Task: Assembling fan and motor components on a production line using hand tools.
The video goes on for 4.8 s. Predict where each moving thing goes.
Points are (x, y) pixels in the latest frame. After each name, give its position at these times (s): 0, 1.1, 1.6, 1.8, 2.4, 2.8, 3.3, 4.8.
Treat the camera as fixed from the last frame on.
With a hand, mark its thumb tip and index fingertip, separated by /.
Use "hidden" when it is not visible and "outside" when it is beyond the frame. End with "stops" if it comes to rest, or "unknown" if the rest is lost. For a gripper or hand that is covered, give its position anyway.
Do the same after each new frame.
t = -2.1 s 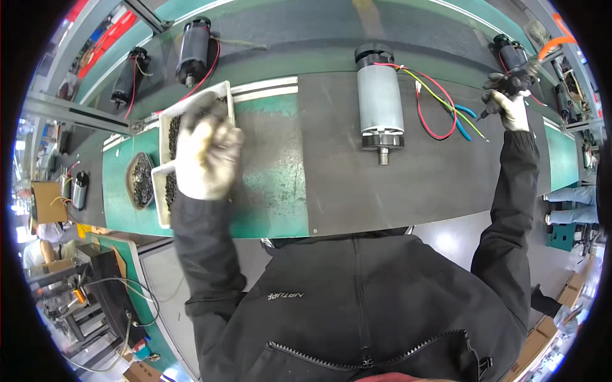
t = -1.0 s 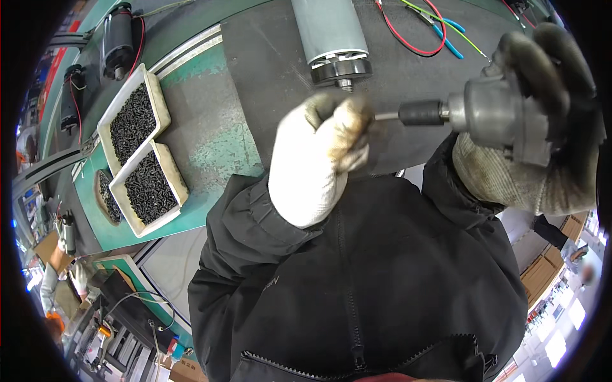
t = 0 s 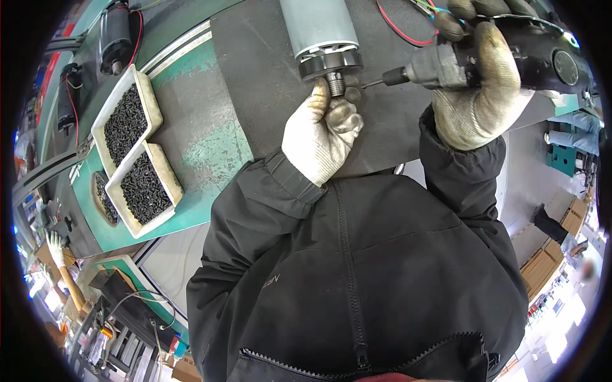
pneumatic screwdriver: (488, 62) (396, 20) (490, 91) (483, 83) (488, 86) (544, 141) (485, 91) hidden
left hand: (316, 82)/(337, 83) (333, 84)/(344, 82) (158, 153)/(152, 152) (131, 178)/(124, 176) (123, 186)/(123, 185) (345, 132)/(384, 116) (338, 100)/(361, 127) (99, 204)/(98, 205)
right hand: (499, 36)/outside (401, 1)/outside (520, 71)/(512, 54) (513, 62)/(505, 46) (506, 62)/(509, 39) unknown

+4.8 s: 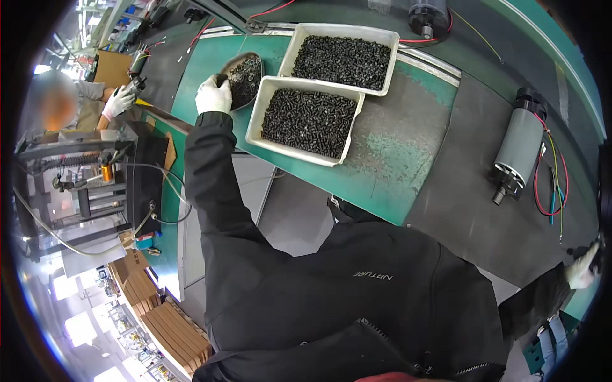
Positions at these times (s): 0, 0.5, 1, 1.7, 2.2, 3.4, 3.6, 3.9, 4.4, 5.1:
blue-handled circlip pliers: (557, 196) (558, 204) (559, 212) (558, 214) (577, 245) (576, 232) (567, 208) (557, 143) (584, 258) (582, 217)
grey motor with fan: (519, 143) (519, 143) (519, 143) (519, 143) (519, 143) (519, 143) (519, 143) (502, 136) (522, 185) (487, 211)
left hand: (228, 77)/(224, 77) (228, 68)/(222, 64) (223, 71)/(224, 70) (232, 69)/(231, 67) (272, 64)/(278, 59) (551, 172)/(556, 168) (551, 156)/(555, 154) (542, 103)/(515, 82) (534, 252)/(575, 179) (516, 260)/(550, 233)

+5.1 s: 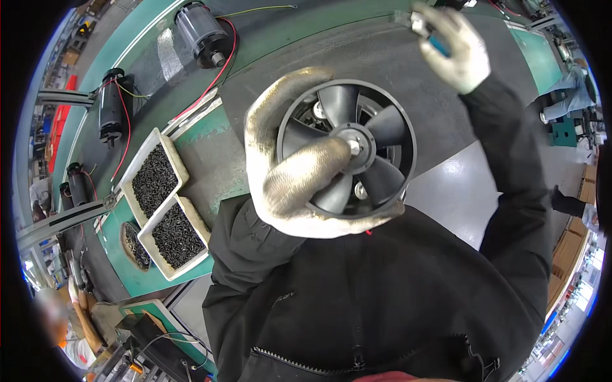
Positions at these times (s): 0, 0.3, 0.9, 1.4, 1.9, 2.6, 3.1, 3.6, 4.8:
pneumatic screwdriver: outside outside outside outside outside (461, 5) (440, 130) (393, 143) (327, 169)
blue-handled circlip pliers: (427, 32) (412, 64) stops
grey motor with fan: (348, 148) (377, 103) outside outside outside outside hidden hidden hidden
grey motor with fan: (204, 34) (204, 34) (204, 34) (193, 55) (272, 104) (317, 95) stops
left hand: (379, 181)/(350, 136) (403, 137)/(349, 46) (263, 217)/(245, 201) (309, 119)/(293, 111) (154, 170)/(144, 167) (140, 187)/(138, 180) (239, 187)/(273, 165) (276, 183)/(298, 169) (300, 172)/(321, 162)
right hand: (429, 45)/(421, 11) (351, 155)/(349, 112) (221, 13)/outside (199, 71)/(206, 42) (288, 125)/(321, 80) (451, 12)/outside (497, 80)/(500, 36) (521, 96)/(505, 28) (342, 119)/(359, 45)

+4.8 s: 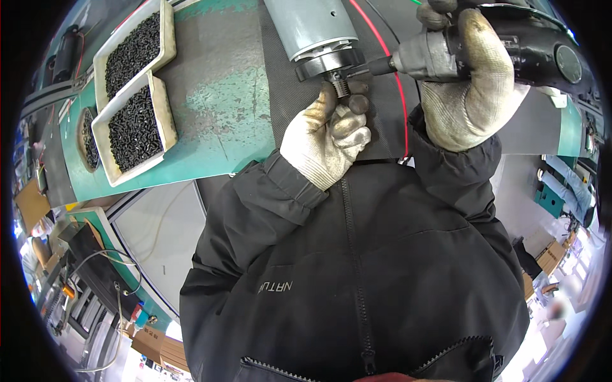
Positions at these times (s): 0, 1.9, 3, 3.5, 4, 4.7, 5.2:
pneumatic screwdriver: (488, 53) (546, 105) (526, 94) (575, 117) (539, 88) (519, 76) (549, 98)
left hand: (323, 84)/(354, 84) (412, 102)/(400, 97) (110, 120)/(106, 123) (347, 38)/(396, 58) (367, 103)/(376, 129) (398, 90)/(406, 95) (245, 112)/(239, 98)
right hand: (493, 22)/outside (553, 95)/(554, 74) (532, 86)/(538, 69) unknown

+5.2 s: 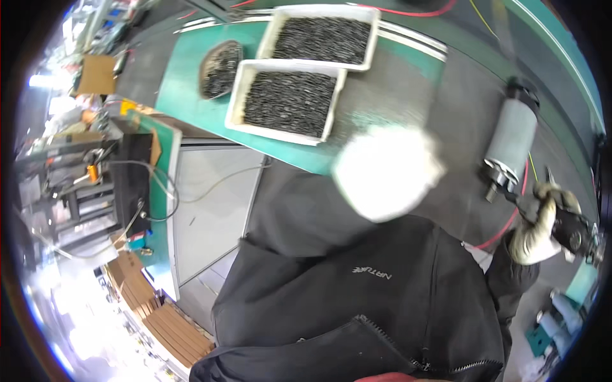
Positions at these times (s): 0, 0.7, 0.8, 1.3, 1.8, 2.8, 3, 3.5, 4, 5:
pneumatic screwdriver: (566, 229) (587, 241) (590, 236) (598, 200) stops
blue-handled circlip pliers: (551, 178) (551, 178) (551, 178) (555, 180) (579, 208) (543, 128) (561, 140) (573, 248) (579, 199) hidden
grey motor with fan: (511, 137) (511, 137) (511, 137) (511, 137) (511, 137) (489, 126) (492, 132) (531, 216) (521, 223) hidden
left hand: (411, 160)/(406, 146) (209, 59)/(200, 62) (208, 57)/(192, 67) (187, 46)/(186, 53) (534, 158)/(531, 157) (527, 91)/(498, 63) (538, 101)/(509, 69) (512, 261)/(561, 186) (503, 266)/(532, 224) (401, 195)/(402, 169)
right hand: (548, 202)/(564, 189) (584, 227)/(588, 241) (584, 218)/(589, 231) (547, 185)/(557, 174) (552, 214)/(572, 174) (535, 132)/(530, 120) (546, 149)/(541, 134) (565, 270)/(576, 219) (571, 197)/(589, 184) outside

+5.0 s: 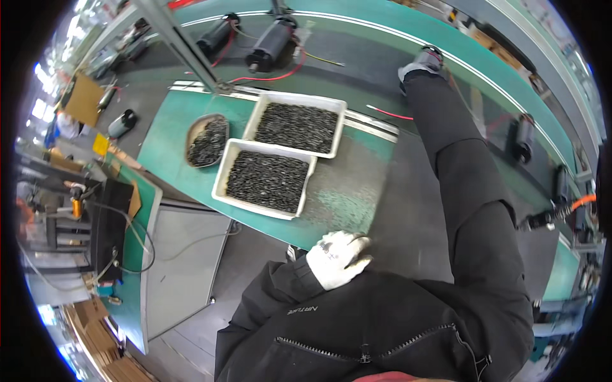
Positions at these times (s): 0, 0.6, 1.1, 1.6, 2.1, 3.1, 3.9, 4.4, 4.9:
pneumatic screwdriver: (545, 219) (545, 219) (545, 219) (546, 218) (536, 268) (510, 262) (501, 254) (496, 253) (525, 261)
grey motor with fan: (427, 63) (435, 128) (463, 191) (459, 195) stops
left hand: (366, 260)/(367, 239) (301, 210)/(300, 192) (285, 126)/(286, 108) (283, 119)/(282, 106) (440, 225)/(447, 235) (451, 243)/(445, 237) (420, 239)/(428, 239) (427, 235)/(432, 240) (445, 250)/(437, 245)
right hand: (402, 61)/(411, 60) (446, 146)/(454, 107) (448, 230)/(463, 209) (533, 222)/(537, 208) (551, 292)/(571, 254) (538, 275)/(551, 250) (510, 247)/(530, 221) (500, 238)/(524, 223) (544, 256)/(545, 240)

